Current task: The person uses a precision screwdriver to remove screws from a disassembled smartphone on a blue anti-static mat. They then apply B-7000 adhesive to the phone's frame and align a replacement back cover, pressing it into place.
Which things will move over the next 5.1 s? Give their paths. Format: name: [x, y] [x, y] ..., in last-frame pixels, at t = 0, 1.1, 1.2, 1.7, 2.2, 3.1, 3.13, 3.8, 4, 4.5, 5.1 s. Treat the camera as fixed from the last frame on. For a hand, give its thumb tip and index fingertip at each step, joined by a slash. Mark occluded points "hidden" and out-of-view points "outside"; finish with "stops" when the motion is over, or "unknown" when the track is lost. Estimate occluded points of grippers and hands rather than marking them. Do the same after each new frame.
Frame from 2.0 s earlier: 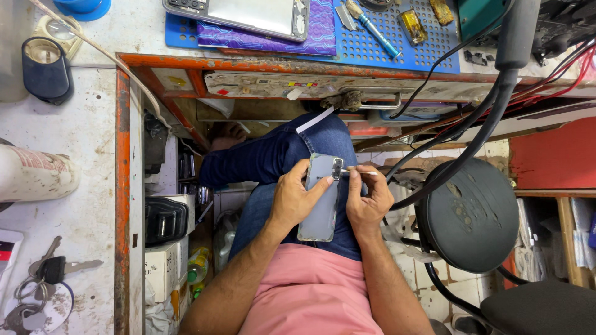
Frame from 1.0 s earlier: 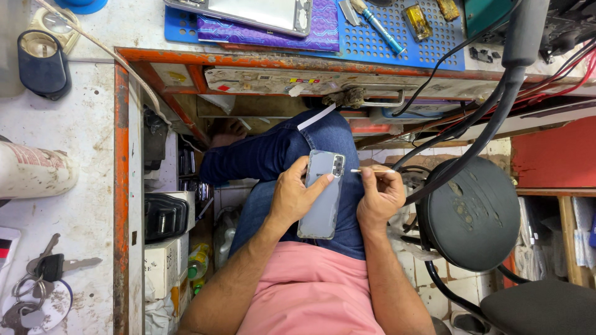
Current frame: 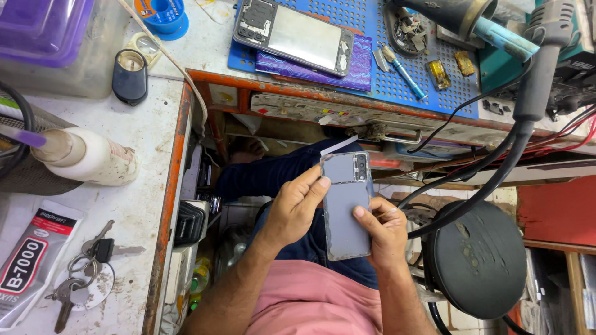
phone back cover, light blue with grey inside: [347, 206] [379, 171] [371, 174] [367, 192] [366, 200] [406, 168] [406, 165] [249, 151] [254, 129] [265, 108] [264, 107]
thin cotton swab: [395, 221] [419, 192] [415, 196] [410, 205] [410, 213] [439, 198] [440, 196] [340, 73] outside outside outside
left hand: [327, 180]/[339, 166] [311, 160]/[300, 132] [324, 157]/[325, 136] [341, 192]/[344, 163] [341, 186]/[343, 166] [359, 209]/[359, 203] [353, 204]/[357, 195] [251, 127]/[233, 107] [269, 111]/[243, 78] [283, 94]/[262, 71] [280, 96]/[260, 73]
right hand: [358, 210]/[359, 211] [388, 181]/[390, 183] [380, 185]/[384, 185] [377, 198]/[380, 194] [377, 204]/[379, 203] [413, 177]/[415, 181] [413, 174]/[414, 178] [349, 82]/[334, 81] outside [251, 14]/[264, 2] [251, 12]/outside

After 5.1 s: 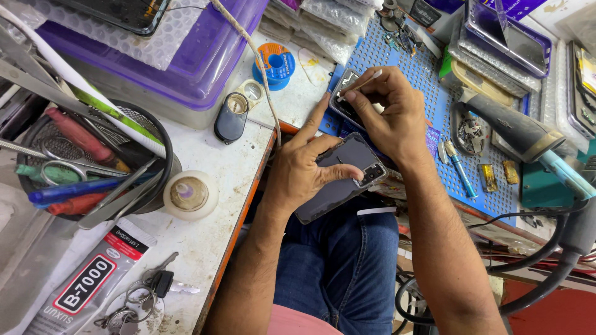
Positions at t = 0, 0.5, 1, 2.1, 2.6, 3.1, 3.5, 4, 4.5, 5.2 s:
phone back cover, light blue with grey inside: [336, 179] [337, 179] [336, 179] [335, 180] [336, 178] [338, 178] [338, 178] [333, 185] [339, 198] [408, 123]
thin cotton swab: [359, 86] [360, 89] [358, 89] [364, 92] [376, 87] [368, 92] [368, 92] [451, 48] [400, 72] [400, 72]
left hand: [359, 177]/[339, 145] [360, 178]/[340, 146] [359, 178]/[338, 146] [359, 180]/[339, 148] [360, 176]/[337, 146] [361, 172]/[335, 147] [361, 173]/[338, 146] [359, 176]/[337, 146] [355, 183]/[335, 160] [314, 183]/[324, 158]
right hand: [349, 93]/[362, 84] [351, 94]/[361, 82] [351, 95]/[359, 82] [356, 98]/[364, 89] [362, 97]/[373, 90] [358, 99]/[371, 91] [360, 99]/[371, 93] [432, 63]/[457, 52] [426, 120]/[433, 102] [418, 154]/[434, 126]

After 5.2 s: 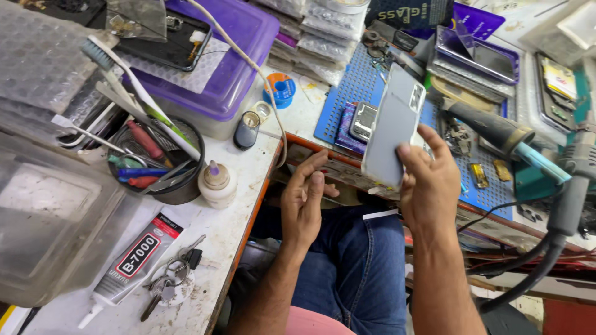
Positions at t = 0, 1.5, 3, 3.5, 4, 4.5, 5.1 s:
phone back cover, light blue with grey inside: [394, 126] [327, 114] [336, 101] [326, 115] [316, 129] stops
B-7000 glue tube: [139, 254] [137, 258] [420, 245] [416, 242] [430, 227] [419, 228] [440, 133]
small white glue cap: [88, 318] [78, 324] [407, 202] [383, 208] [379, 214] [359, 221] [348, 197]
left hand: [318, 175]/[327, 158] [335, 179]/[334, 169] [311, 115]/[314, 92] [342, 125]/[334, 113] [390, 233]/[384, 200] [380, 229]/[365, 211] [349, 194]/[346, 204]
right hand: [405, 150]/[419, 128] [124, 309]/[93, 289] [420, 265]/[424, 224] [419, 250]/[407, 226] [420, 224]/[418, 212] [400, 231]/[403, 211] [416, 138]/[417, 134]

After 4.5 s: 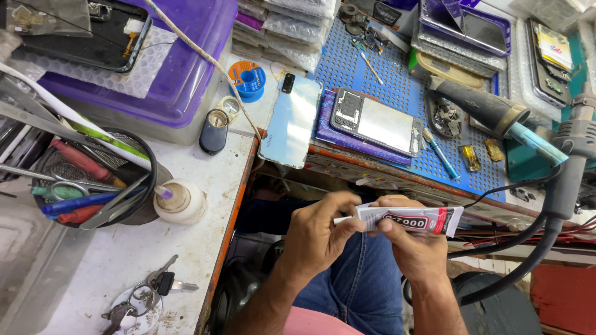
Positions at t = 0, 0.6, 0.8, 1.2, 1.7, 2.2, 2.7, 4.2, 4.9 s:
B-7000 glue tube: [408, 221] [426, 114] [390, 86] [384, 86] [386, 86] [387, 86] [386, 79] [392, 61] [395, 58]
small white glue cap: [343, 221] [330, 194] [332, 192] [335, 191] [333, 190] [333, 189] [333, 189] [332, 187] [327, 185]
left hand: [366, 228]/[349, 208] [330, 191]/[329, 201] [331, 189]/[330, 197] [335, 189]/[332, 197] [334, 189]/[331, 195] [333, 188]/[331, 195] [332, 187]/[330, 195] [331, 185]/[329, 192] [327, 183]/[325, 190]
right hand: [388, 224]/[391, 203] [401, 123]/[402, 118] [368, 99]/[372, 93] [362, 100]/[365, 94] [363, 99]/[367, 94] [362, 96]/[366, 92] [364, 89]/[367, 87] [370, 68]/[370, 69] [375, 63]/[375, 65]

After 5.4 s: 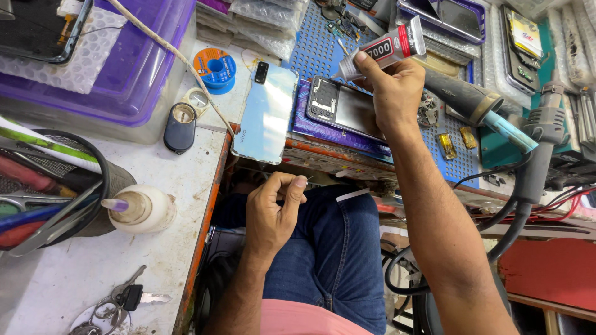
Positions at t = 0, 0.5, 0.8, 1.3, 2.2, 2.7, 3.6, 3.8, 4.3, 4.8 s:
B-7000 glue tube: [382, 51] [397, 57] [405, 62] [423, 72] [443, 90] [449, 104] [458, 128] [458, 133] [456, 146] [453, 156]
small white glue cap: [304, 181] [305, 182] [307, 183] [310, 188] [314, 192] [320, 194] [385, 183] stops
left hand: [304, 180]/[303, 187] [306, 182]/[303, 188] [307, 182]/[304, 189] [310, 186]/[307, 194] [314, 190]/[311, 196] [321, 194]/[317, 200] [398, 184]/[376, 177] stops
right hand: [362, 56]/[362, 62] [377, 63]/[378, 66] [386, 65]/[386, 68] [402, 75]/[402, 79] [426, 89]/[425, 94] [434, 100]/[431, 106] [443, 112]/[439, 121] [442, 118]/[439, 124] [438, 136]/[433, 142] [436, 147]/[433, 150]

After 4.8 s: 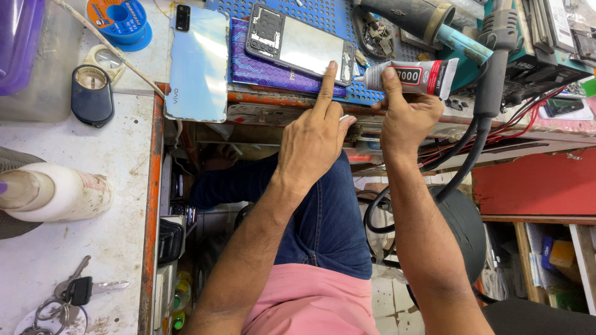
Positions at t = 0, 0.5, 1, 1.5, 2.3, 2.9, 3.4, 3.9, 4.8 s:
B-7000 glue tube: [410, 76] [407, 88] [400, 85] [380, 61] [307, 31] [308, 37] [306, 64] [313, 68] [335, 83]
small white glue cap: [345, 117] [344, 121] [334, 137] [338, 168] [331, 167] stops
left hand: [361, 116]/[338, 116] [360, 121]/[338, 121] [348, 131]/[332, 131] [361, 158]/[346, 153] [356, 156]/[343, 149] stops
right hand: [391, 70]/[389, 75] [388, 80]/[386, 81] [380, 77]/[380, 75] [354, 56]/[359, 50] [286, 34]/[291, 32] [285, 41]/[294, 31] [284, 59]/[296, 49] [290, 60]/[301, 51] [314, 73]/[323, 67]

